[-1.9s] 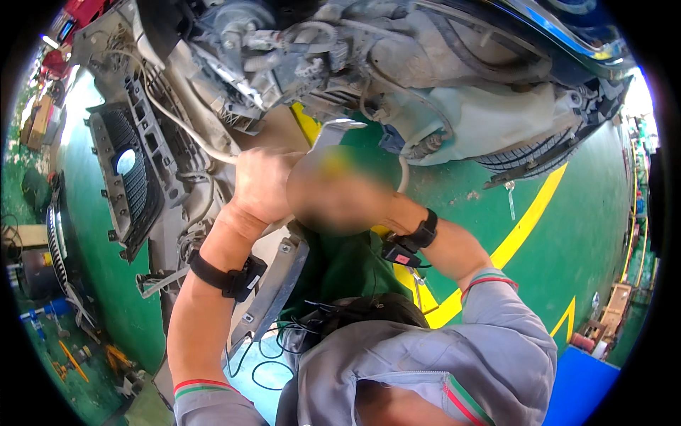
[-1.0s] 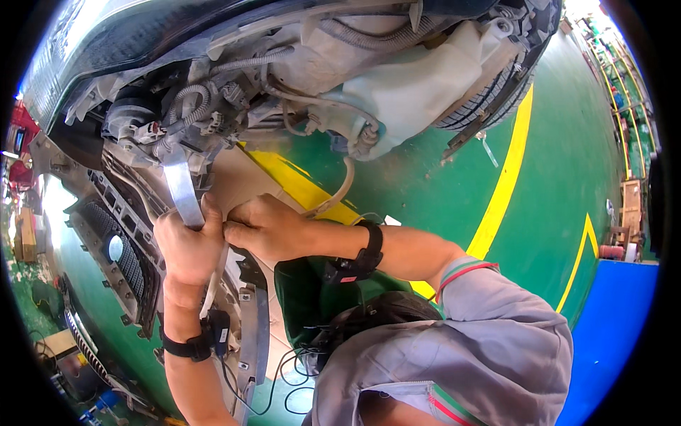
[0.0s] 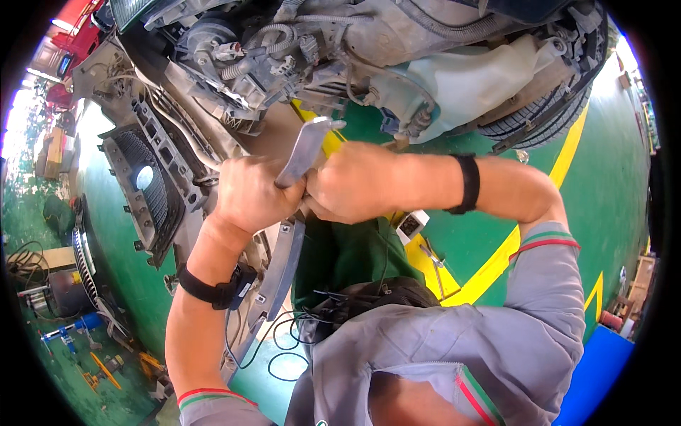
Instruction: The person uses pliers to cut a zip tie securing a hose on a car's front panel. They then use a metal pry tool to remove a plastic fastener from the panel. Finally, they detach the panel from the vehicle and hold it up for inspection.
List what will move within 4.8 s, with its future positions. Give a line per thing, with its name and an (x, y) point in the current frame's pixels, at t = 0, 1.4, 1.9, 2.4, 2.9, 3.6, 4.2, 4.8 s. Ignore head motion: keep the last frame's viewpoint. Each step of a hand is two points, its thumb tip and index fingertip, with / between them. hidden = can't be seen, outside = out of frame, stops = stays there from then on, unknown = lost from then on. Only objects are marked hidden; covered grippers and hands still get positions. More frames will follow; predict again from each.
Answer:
metal pry tool: (302, 154) (253, 172) (285, 154) (295, 158) (284, 148) (296, 169) (296, 155) (297, 155)
long beige washer hose: (200, 154) (198, 144) (192, 142) (180, 159) (196, 144) (196, 148) (192, 152) (187, 154)
short beige reservoir hose: (394, 146) (394, 157) (401, 155) (399, 159) (399, 160) (401, 144) (401, 142) (399, 154)
left hand: (293, 174)/(278, 183) (271, 175)/(263, 182) (281, 160)/(272, 165) (278, 164)/(268, 174) (281, 164)/(269, 170) (288, 170)/(275, 178) (286, 165)/(273, 177) (277, 164)/(263, 172)
right hand: (319, 202)/(331, 193) (288, 215)/(305, 208) (293, 185)/(305, 196) (303, 192)/(308, 189) (292, 193)/(298, 196) (296, 200)/(316, 207) (295, 194)/(318, 199) (292, 199)/(296, 190)

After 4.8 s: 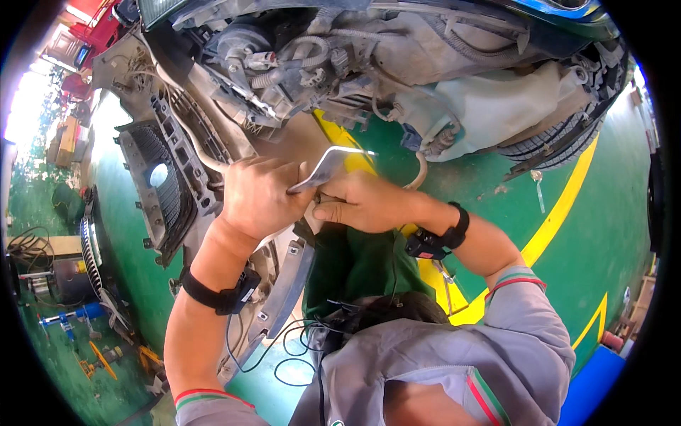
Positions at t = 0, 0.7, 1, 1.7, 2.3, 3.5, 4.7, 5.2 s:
metal pry tool: (322, 170) (305, 161) (170, 130) (162, 150) (213, 172) (191, 203) (216, 372) (234, 375)
long beige washer hose: (210, 162) (211, 171) (229, 208) (222, 211) (247, 236) (244, 221) (278, 221) (213, 181)
short beige reservoir hose: (421, 174) (421, 176) (426, 167) (417, 109) (426, 54) (421, 105) stops
left hand: (301, 178)/(287, 186) (299, 181)/(284, 193) (223, 151)/(225, 175) (192, 150)/(203, 173) (234, 178)/(233, 208) (214, 205)/(228, 212) (218, 374)/(218, 370) (231, 375)/(234, 378)
right hand: (315, 214)/(318, 205) (314, 211)/(326, 206) (380, 219)/(396, 231) (408, 115)/(406, 122) (422, 51)/(421, 52) (408, 221)/(407, 213) (276, 212)/(277, 218) (192, 169)/(198, 179)

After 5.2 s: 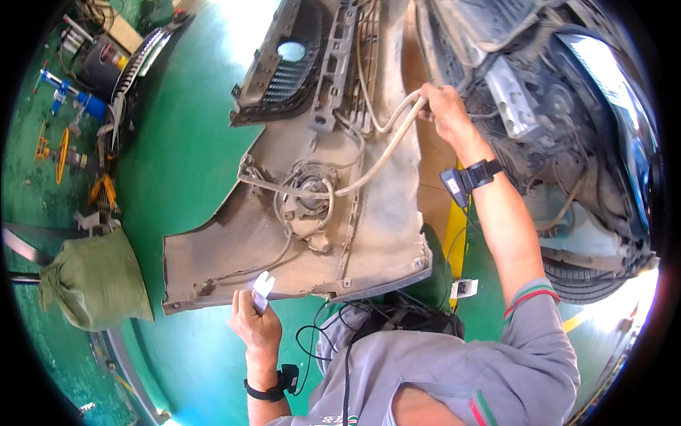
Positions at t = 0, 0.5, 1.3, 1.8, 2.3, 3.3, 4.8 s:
metal pry tool: (261, 296) (229, 294) (252, 284) (194, 206) (193, 195) (237, 285) (271, 282)
front bumper panel with grille: (330, 138) (330, 138) (330, 138) (337, 131) (339, 142) (316, 196) (306, 200)
long beige washer hose: (410, 112) (326, 118) (262, 199) (214, 207) (216, 223) (233, 228) (233, 228)
left hand: (257, 294)/(258, 300) (237, 286)/(239, 297) (251, 241)/(253, 259) (195, 214)/(188, 227) (199, 208)/(182, 214) (255, 298)/(253, 302) (302, 288)/(303, 299)
right hand: (422, 90)/(416, 100) (335, 170)/(321, 134) (305, 307)/(279, 279) (349, 286)/(327, 263) (378, 291)/(369, 254) (396, 280)/(391, 246) (410, 269)/(414, 233)

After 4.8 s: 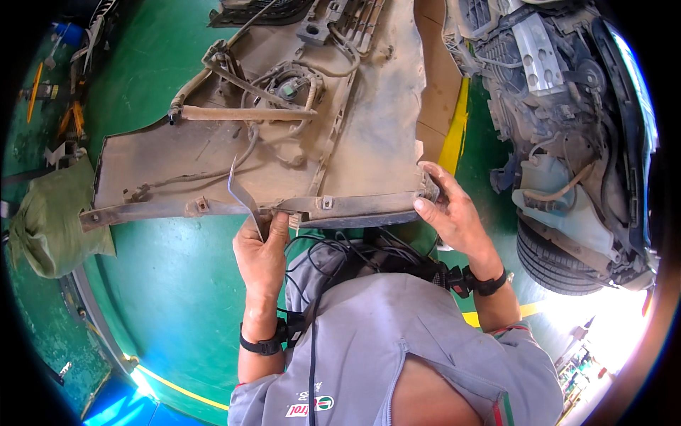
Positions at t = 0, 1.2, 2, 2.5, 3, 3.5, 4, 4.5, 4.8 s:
metal pry tool: (245, 200) (245, 232) (232, 238) (238, 222) (235, 221) (230, 230) (240, 212) (243, 189) (272, 180)
front bumper panel with grille: (303, 101) (309, 124) (307, 124) (334, 103) (345, 103) (350, 105) (315, 119) (388, 38) (403, 42)
left hand: (283, 210)/(282, 225) (298, 233)/(280, 224) (286, 236)/(266, 225) (287, 227)/(277, 221) (283, 230)/(270, 220) (278, 235)/(253, 216) (289, 219)/(282, 222) (277, 202)/(277, 226) (300, 196)/(289, 223)
right hand: (416, 204)/(424, 164) (414, 206)/(421, 196) (416, 203)/(426, 188) (448, 165)/(444, 161) (423, 216)/(424, 172) (421, 219)/(420, 203) (420, 193)/(421, 184) (385, 174)/(385, 171) (391, 169)/(387, 165)

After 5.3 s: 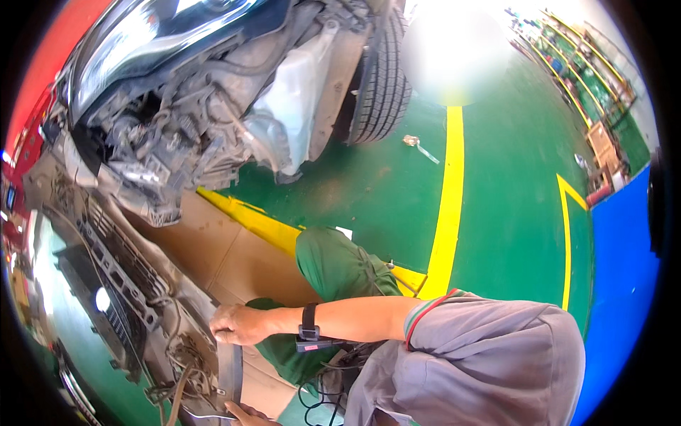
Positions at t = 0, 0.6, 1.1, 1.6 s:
metal pry tool: (211, 416) (219, 407) outside (241, 424)
front bumper panel with grille: (144, 298) (158, 357) (167, 358) (168, 365)
left hand: (224, 398)/(241, 407) (234, 395)/(241, 398) (244, 414)/(241, 407) (249, 411)/(251, 402)
right hand: (220, 340)/(221, 336) (225, 328)/(231, 325) (224, 323)/(227, 319) (223, 321)/(228, 318)

